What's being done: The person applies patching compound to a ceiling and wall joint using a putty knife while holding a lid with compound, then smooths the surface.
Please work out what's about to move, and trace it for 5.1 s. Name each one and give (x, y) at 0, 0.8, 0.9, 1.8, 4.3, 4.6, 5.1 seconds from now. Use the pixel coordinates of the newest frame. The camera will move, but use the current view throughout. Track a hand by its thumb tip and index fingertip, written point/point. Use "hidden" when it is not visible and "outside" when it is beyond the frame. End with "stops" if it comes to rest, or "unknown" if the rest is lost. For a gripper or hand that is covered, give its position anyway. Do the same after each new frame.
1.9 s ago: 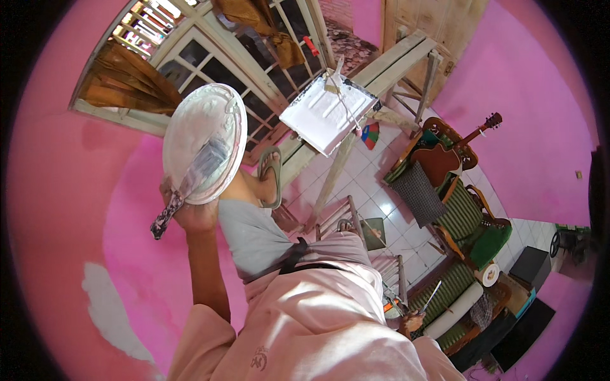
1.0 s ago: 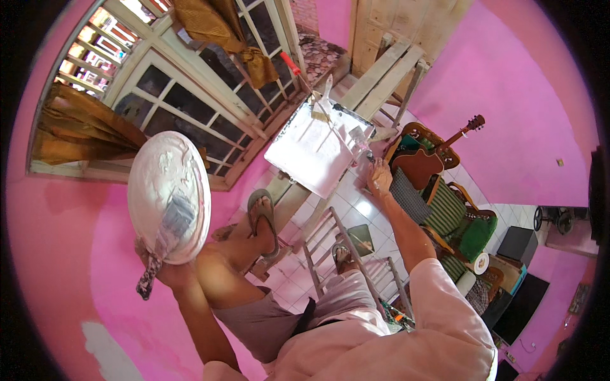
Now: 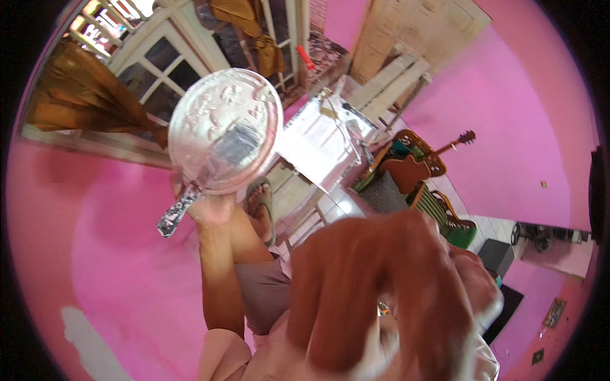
round white lid with compound: (226, 130) (251, 117) (252, 114) (284, 100) hidden (390, 34) (376, 28)
putty knife with speckled black handle: (210, 173) (234, 156) (239, 154) (285, 143) hidden (390, 56) (378, 50)
left hand: (176, 174)/(195, 143) (194, 153)/(230, 114) (202, 150)/(235, 126) (171, 128)/(185, 113) unknown
right hand: (435, 289)/(385, 284) (278, 239)/(274, 228) (262, 206)/(261, 200) (307, 144)/(306, 141) (404, 50)/(401, 49) (400, 57)/(397, 52) (385, 52)/(384, 51)

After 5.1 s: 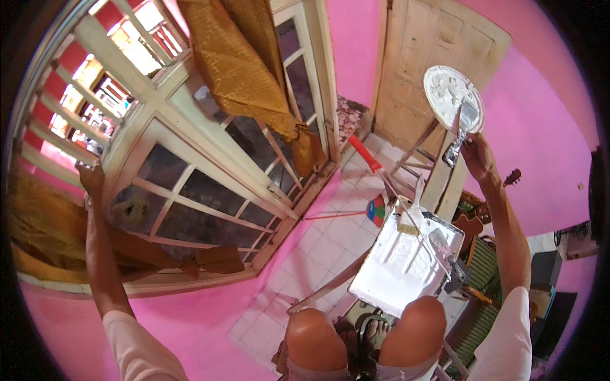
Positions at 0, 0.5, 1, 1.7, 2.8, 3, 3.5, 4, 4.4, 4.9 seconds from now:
round white lid with compound: (453, 99) (531, 74) hidden hidden (517, 55) (501, 51) (507, 54) (524, 56) (540, 28) (530, 28)
putty knife with speckled black handle: (461, 131) (552, 116) hidden hidden (540, 84) (524, 81) (526, 83) (546, 86) hidden (556, 55)
left hand: (98, 156)/(83, 154) (124, 53)/(100, 85) (126, 62)/(129, 65) (129, 100)/(117, 111) unknown
right hand: (472, 134)/(468, 132) (558, 122)/(553, 119) unknown

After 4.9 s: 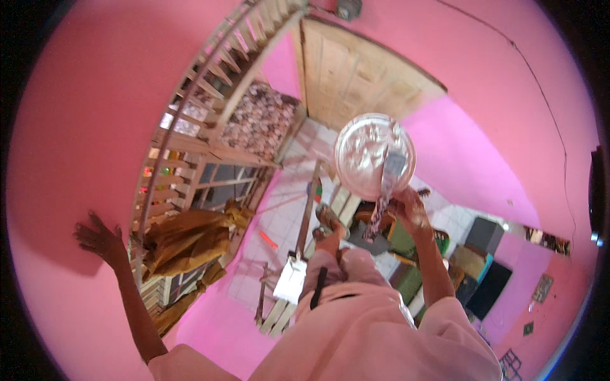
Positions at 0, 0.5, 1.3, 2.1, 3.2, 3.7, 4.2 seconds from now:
round white lid with compound: (375, 157) (342, 145) (281, 140) (260, 132) (225, 192) (223, 222) (223, 218)
putty knife with speckled black handle: (385, 192) (359, 180) (316, 165) (306, 145) (276, 163) (252, 199) (255, 197)
left hand: (115, 220)/(88, 206) (119, 229)/(94, 217) (136, 213)/(95, 206) (215, 174)/(239, 145) (203, 244)/(211, 209) (201, 272)/(211, 234) (202, 267)/(210, 229)
right hand: (395, 198)/(395, 188) (370, 180)/(365, 170) (332, 156)/(322, 151) (314, 128)/(307, 137) (312, 162)/(296, 143) (280, 192)/(261, 180) (291, 193)/(268, 179)

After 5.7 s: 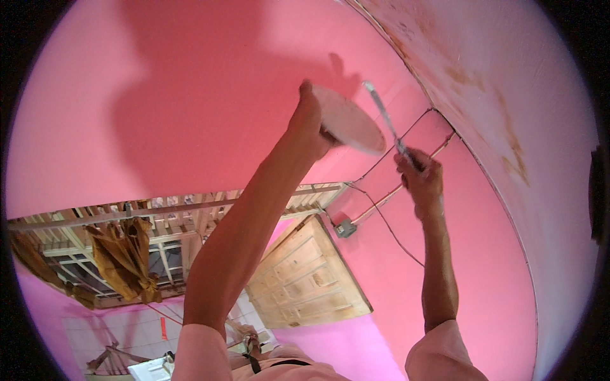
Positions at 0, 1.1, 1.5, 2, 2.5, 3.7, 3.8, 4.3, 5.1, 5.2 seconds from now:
round white lid with compound: (347, 119) (364, 101) (365, 110) (371, 114) (347, 133) (214, 254) (211, 255) (173, 303) (185, 312) (187, 312)
putty knife with speckled black handle: (393, 131) (406, 69) (442, 93) (461, 97) (428, 97) (361, 97) (360, 97) (354, 80) (390, 84) (369, 96)
left hand: (305, 81)/(337, 93) (321, 52)/(346, 75) (324, 61)/(344, 84) (330, 68)/(351, 91) (310, 92)/(336, 111) (167, 253)/(193, 240) (164, 258)/(188, 244) (137, 324)/(153, 299) (157, 336)/(164, 310) (156, 337)/(164, 312)
right hand: (398, 157)/(397, 155) (403, 88)/(405, 89) (444, 123)/(440, 124) (473, 130)/(465, 131) (432, 124)/(429, 124) (364, 107)/(355, 101) (363, 105)/(353, 99) (358, 88)/(343, 75) (385, 114)/(374, 88) (369, 123)/(358, 94)

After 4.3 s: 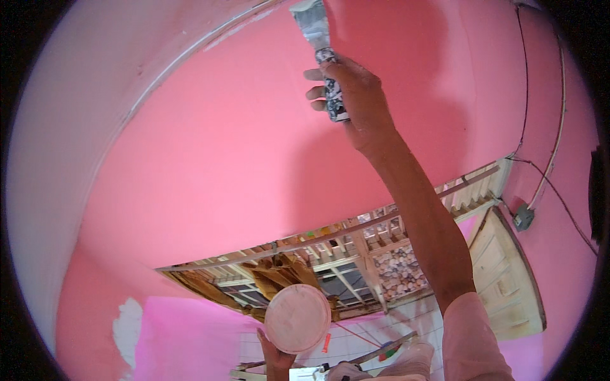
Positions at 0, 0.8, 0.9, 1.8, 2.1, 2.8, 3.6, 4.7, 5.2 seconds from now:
round white lid with compound: (297, 319) (299, 327) (301, 327) (290, 343) (290, 343) (287, 351) (283, 359) (288, 341) (291, 343)
putty knife with speckled black handle: (323, 55) (252, 62) (272, 86) (239, 22) (219, 66) (248, 58) (174, 88) (282, 36) (246, 48)
left hand: (255, 328)/(280, 313) (256, 337)/(282, 323) (256, 338)/(282, 324) (246, 354)/(271, 342) (246, 352)/(271, 341) unknown
right hand: (325, 61)/(318, 60) (260, 101)/(251, 83) (276, 120)/(269, 95) (223, 23)/(214, 30) (212, 80)/(216, 74) (251, 61)/(235, 67) (167, 118)/(200, 78) (278, 42)/(269, 41) (246, 61)/(237, 61)

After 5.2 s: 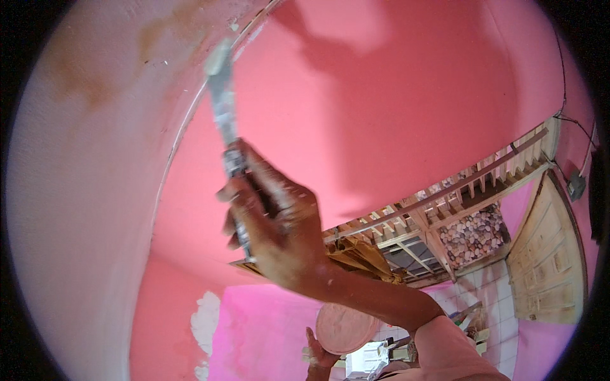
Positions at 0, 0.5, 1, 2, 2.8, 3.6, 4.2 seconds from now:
round white lid with compound: (347, 325) (347, 319) (350, 306) (376, 285) (375, 290) (366, 291) (366, 298)
putty knife with speckled black handle: (231, 145) (223, 99) (340, 185) (461, 282) (401, 297) (408, 278) (398, 291)
left hand: (306, 330)/(332, 320) (309, 326)/(335, 316) (308, 316)/(333, 305) (339, 297)/(357, 286) (334, 298)/(357, 287) (326, 309)/(347, 295) (322, 316)/(346, 301)
right hand: (232, 167)/(231, 151) (217, 114)/(210, 127) (352, 214)/(347, 199) (467, 299)/(470, 285) (417, 299)/(412, 288) (427, 282)/(420, 270) (415, 291)/(406, 280)

